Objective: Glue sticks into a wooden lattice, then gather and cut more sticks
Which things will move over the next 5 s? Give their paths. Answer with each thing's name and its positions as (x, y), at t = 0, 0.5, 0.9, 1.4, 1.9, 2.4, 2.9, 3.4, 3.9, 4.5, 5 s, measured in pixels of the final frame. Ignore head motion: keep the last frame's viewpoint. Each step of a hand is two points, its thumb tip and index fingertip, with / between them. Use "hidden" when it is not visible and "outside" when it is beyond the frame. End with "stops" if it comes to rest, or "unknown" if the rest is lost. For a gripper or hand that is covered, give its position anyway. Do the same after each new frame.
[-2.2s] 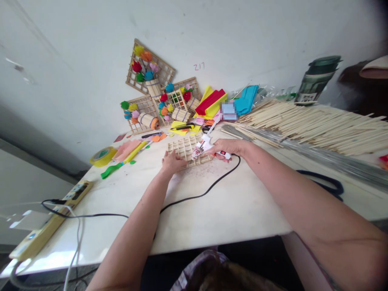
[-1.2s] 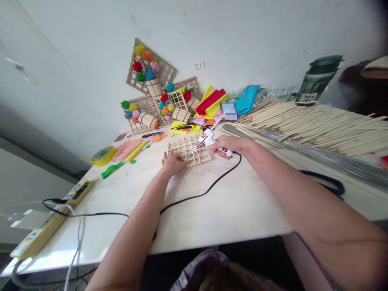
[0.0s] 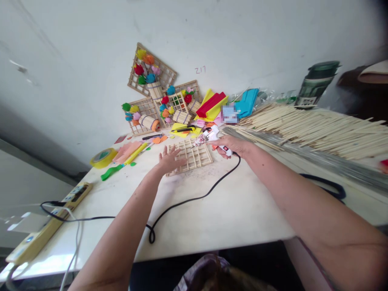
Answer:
white hot glue gun: (213, 136) (213, 132) (215, 131) (214, 131) (214, 131) (213, 132) (213, 132) (213, 133) (212, 133) (206, 122) (205, 122)
left hand: (187, 160)/(182, 150) (190, 162)/(184, 146) (185, 159)/(183, 146) (182, 165)/(182, 149) (183, 163)/(186, 153) (182, 161)/(187, 152) (175, 163)/(180, 154) (179, 161)/(184, 152) (182, 161)/(187, 153) (179, 142)/(180, 141) (187, 147)/(186, 147)
right hand: (210, 143)/(215, 149) (210, 138)/(214, 144) (212, 135)/(213, 142) (211, 136)/(213, 142) (210, 137)/(212, 143) (209, 138)/(213, 144) (210, 138)/(212, 144) (210, 139)/(212, 144) (208, 139)/(211, 145) (201, 124)/(203, 129) (199, 127)/(204, 131)

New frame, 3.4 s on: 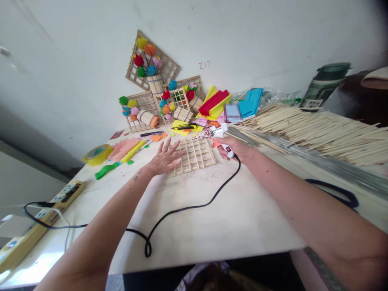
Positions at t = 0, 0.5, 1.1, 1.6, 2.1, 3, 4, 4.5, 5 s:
white hot glue gun: (219, 133) (217, 132) (211, 120) (210, 121) (208, 125) stops
left hand: (180, 162)/(185, 151) (184, 162)/(189, 153) (181, 141)/(181, 140) (188, 146)/(187, 146) (194, 149)/(188, 150) stops
right hand: (215, 139)/(217, 145) (213, 139)/(216, 145) (205, 123)/(208, 128) (203, 126)/(208, 130) (201, 132)/(207, 134) (200, 134)/(207, 137) stops

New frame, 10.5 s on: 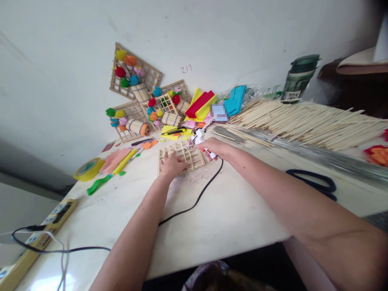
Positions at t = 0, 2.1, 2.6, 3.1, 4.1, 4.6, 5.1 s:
white hot glue gun: (199, 138) (199, 145) (200, 144) (199, 137) (208, 151) (207, 154) (207, 155)
right hand: (195, 147)/(200, 151) (196, 154)/(207, 155) (198, 151)/(208, 155) (196, 147)/(205, 151) (205, 161)/(214, 166) stops

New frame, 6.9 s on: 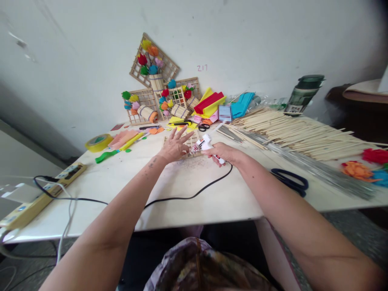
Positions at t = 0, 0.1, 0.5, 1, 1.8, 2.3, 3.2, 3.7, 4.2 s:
white hot glue gun: (206, 144) (206, 144) (205, 144) (209, 141) (221, 130) (222, 129) (212, 118) (209, 123) (209, 126)
left hand: (185, 152)/(187, 154) (185, 152)/(187, 153) (186, 153)/(186, 154) (187, 153)/(186, 155) (180, 154)/(189, 155) (180, 152)/(187, 150) (181, 138)/(180, 140) (180, 137)/(179, 137) unknown
right hand: (202, 152)/(209, 157) (202, 152)/(209, 157) (202, 152)/(209, 157) (205, 149)/(211, 154) (214, 136)/(218, 143) (216, 134)/(218, 141) (204, 120)/(206, 126) (202, 127)/(205, 132) (202, 129)/(205, 134)

